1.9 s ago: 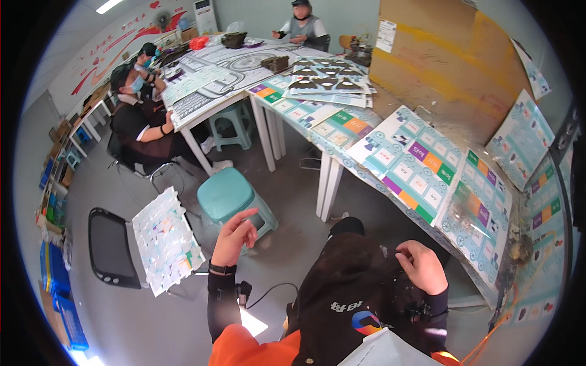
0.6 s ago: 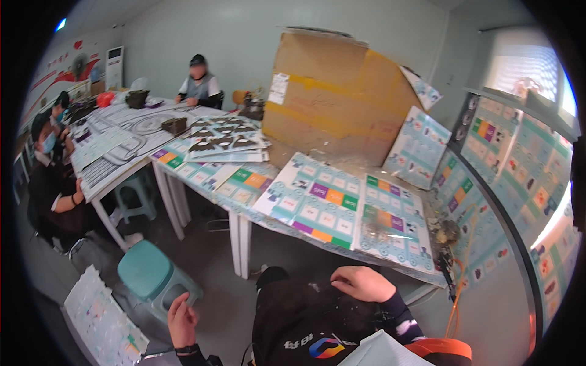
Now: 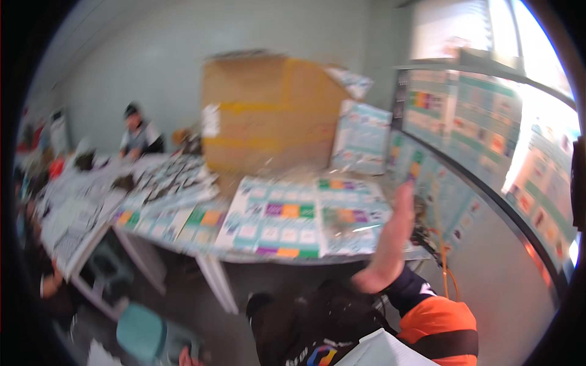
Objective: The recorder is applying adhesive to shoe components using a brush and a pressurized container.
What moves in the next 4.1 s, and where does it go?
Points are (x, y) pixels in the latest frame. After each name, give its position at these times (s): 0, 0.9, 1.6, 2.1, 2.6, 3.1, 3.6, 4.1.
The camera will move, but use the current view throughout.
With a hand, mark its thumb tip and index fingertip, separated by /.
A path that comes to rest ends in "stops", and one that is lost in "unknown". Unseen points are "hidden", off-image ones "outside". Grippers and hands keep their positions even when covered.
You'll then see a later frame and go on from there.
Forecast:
left hand: (186, 359)/(186, 351) (128, 351)/(110, 338) (233, 208)/(217, 191) (231, 263)/(219, 238) (229, 276)/(219, 251) (232, 280)/(221, 255) (248, 245)/(234, 224) (268, 287)/(266, 253)
right hand: (357, 283)/(379, 224) (320, 254)/(310, 255) (315, 283)/(307, 284) (318, 267)/(367, 197) unknown

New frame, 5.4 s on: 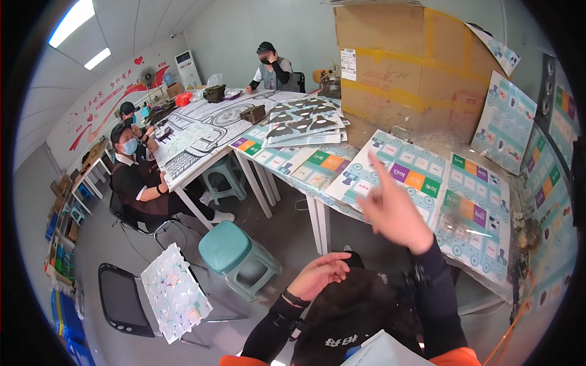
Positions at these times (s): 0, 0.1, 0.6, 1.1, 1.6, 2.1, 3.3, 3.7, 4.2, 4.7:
left hand: (335, 264)/(347, 253) (341, 271)/(354, 261) (313, 273)/(322, 267) (305, 257)/(310, 252) (334, 235)/(341, 226) (324, 248)/(309, 194) (308, 159)/(300, 146) (280, 153)/(278, 155) (170, 176)/(192, 176) (293, 127)/(338, 133)
right hand: (360, 205)/(371, 162) (363, 171)/(379, 133) (363, 295)/(375, 285) (404, 291)/(410, 289) (384, 277)/(389, 267) (514, 236)/(536, 230) (441, 239)/(446, 221) (427, 221)/(424, 211) (432, 224)/(429, 220) (431, 160)/(390, 163)

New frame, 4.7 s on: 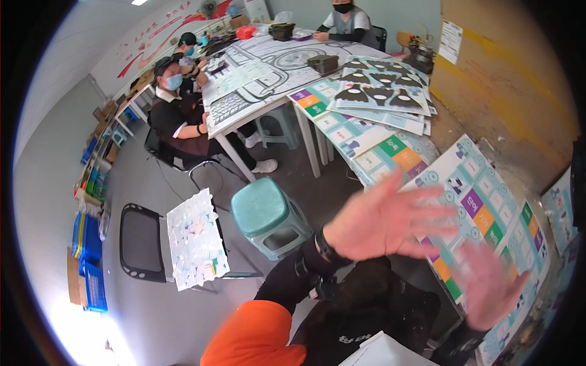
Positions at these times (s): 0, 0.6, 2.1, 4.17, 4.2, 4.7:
printed card sheet with black shoe pieces: (383, 84) (383, 84) (385, 80) (448, 201) (454, 206) (491, 249)
left hand: (391, 142)/(449, 172) (150, 290)/(293, 127) (336, 100)/(334, 99) (372, 241)/(378, 232) (372, 247)/(380, 238) (415, 260)/(423, 249)

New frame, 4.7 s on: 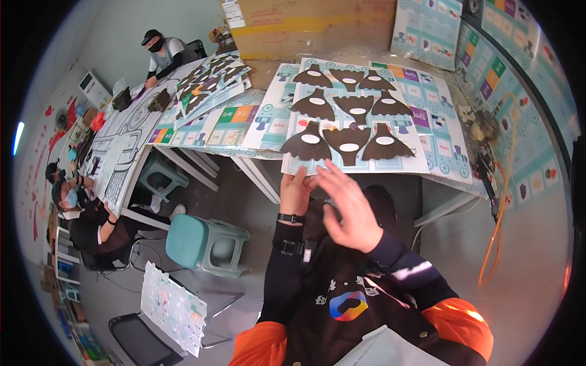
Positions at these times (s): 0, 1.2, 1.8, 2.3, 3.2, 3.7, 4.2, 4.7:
printed card sheet with black shoe pieces: (353, 112) (395, 114) stops
left hand: (300, 168)/(301, 157) (331, 172)/(326, 167) (212, 293)/(189, 285) (249, 275)/(232, 262) (281, 229)/(278, 223) (296, 217)/(291, 210) (243, 143)/(220, 129) (338, 152)/(328, 138)
right hand: (335, 208)/(321, 178) (405, 197)/(400, 194) (410, 180)/(418, 146) (383, 158)/(419, 90) (394, 210)/(392, 202) (384, 211)/(382, 203) (376, 211)/(375, 202) (448, 172)/(449, 165)

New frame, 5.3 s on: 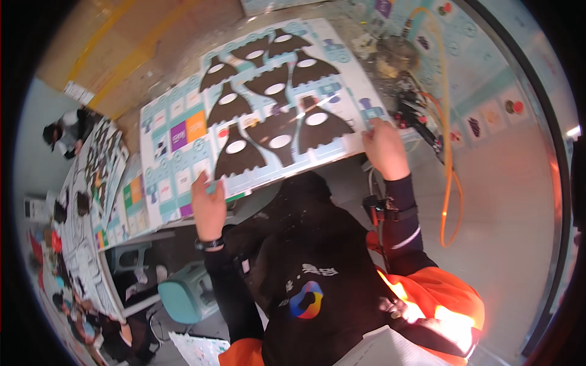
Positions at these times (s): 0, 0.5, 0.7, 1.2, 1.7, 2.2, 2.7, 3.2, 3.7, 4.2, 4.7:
left hand: (218, 183)/(204, 173) (261, 158)/(241, 136) (290, 168)/(276, 137) (270, 139)/(258, 118) (261, 128)/(257, 127) (233, 131)/(220, 126) (236, 174)/(220, 162) (221, 171)/(208, 161) (184, 266)/(180, 275) (210, 216)/(202, 229) (197, 176)/(195, 189)
right hand: (368, 134)/(373, 123) (334, 135)/(348, 120) (338, 128)/(348, 122) (345, 124)/(349, 119) (347, 125)/(350, 120) (345, 124)/(349, 121) (345, 122)/(346, 118) (365, 119)/(369, 113) (382, 176)/(403, 179) (343, 180)/(362, 180) (376, 155)/(392, 162)

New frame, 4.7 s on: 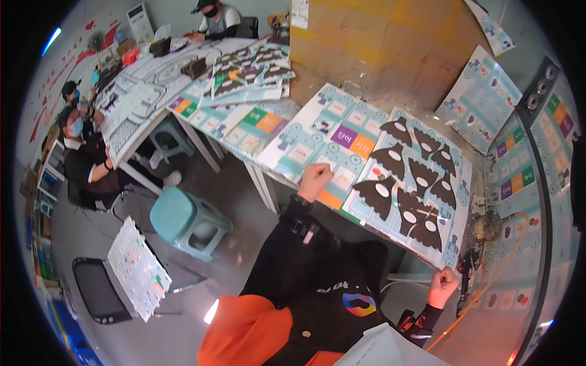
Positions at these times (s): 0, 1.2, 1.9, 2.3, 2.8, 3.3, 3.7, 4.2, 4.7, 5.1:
left hand: (332, 174)/(321, 179) (268, 167)/(317, 165) (320, 204)/(337, 194) (344, 205)/(338, 218) (319, 208)/(323, 193) (320, 210)/(323, 195) (320, 203)/(323, 191) (317, 210)/(329, 195) (321, 211)/(332, 197) (323, 212)/(331, 199)
right hand: (438, 271)/(442, 282) (284, 262)/(275, 230) (408, 232)/(362, 251) (460, 256)/(438, 247) (461, 262)/(469, 258) (464, 269)/(474, 264) (463, 257)/(471, 248) (460, 252)/(465, 240) (457, 250)/(461, 239) (457, 250)/(459, 239)

